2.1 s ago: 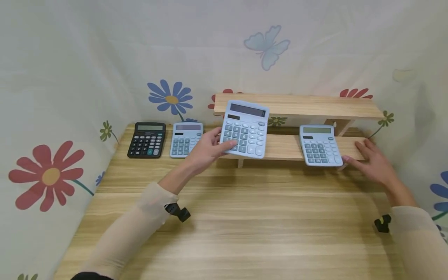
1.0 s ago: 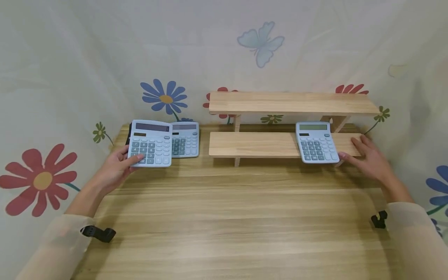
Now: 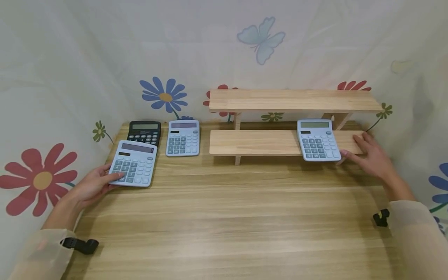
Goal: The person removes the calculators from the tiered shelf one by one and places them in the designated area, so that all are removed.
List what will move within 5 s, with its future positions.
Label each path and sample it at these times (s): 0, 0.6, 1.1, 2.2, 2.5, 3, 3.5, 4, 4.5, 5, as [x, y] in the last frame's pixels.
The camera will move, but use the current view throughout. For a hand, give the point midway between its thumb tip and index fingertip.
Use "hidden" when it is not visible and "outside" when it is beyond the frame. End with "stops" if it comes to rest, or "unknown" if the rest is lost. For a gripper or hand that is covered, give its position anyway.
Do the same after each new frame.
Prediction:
left hand: [122, 166] [124, 170] [120, 173] [122, 172] [121, 171] [119, 171] [120, 166] [180, 152] [251, 150] [286, 156]

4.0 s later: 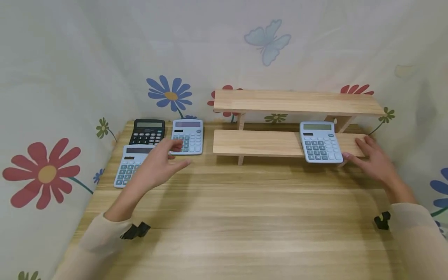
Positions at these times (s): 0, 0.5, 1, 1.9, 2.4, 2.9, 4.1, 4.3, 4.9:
light blue calculator: [321, 142] [321, 142] [321, 142] [321, 144] [319, 149] [319, 150] [319, 156] [319, 157] [291, 152]
left hand: [184, 150] [255, 150] [289, 156] [304, 160] [300, 166] [302, 160] [306, 159] [305, 159] [277, 155]

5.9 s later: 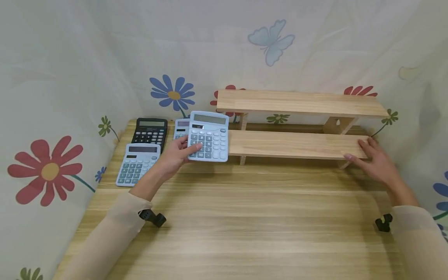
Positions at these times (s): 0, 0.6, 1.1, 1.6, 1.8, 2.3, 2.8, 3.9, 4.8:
light blue calculator: [209, 136] [186, 147] [190, 158] [188, 161] [187, 162] [185, 162] [183, 162] [184, 163] [188, 163]
left hand: [198, 141] [175, 150] [181, 160] [178, 162] [175, 162] [170, 163] stops

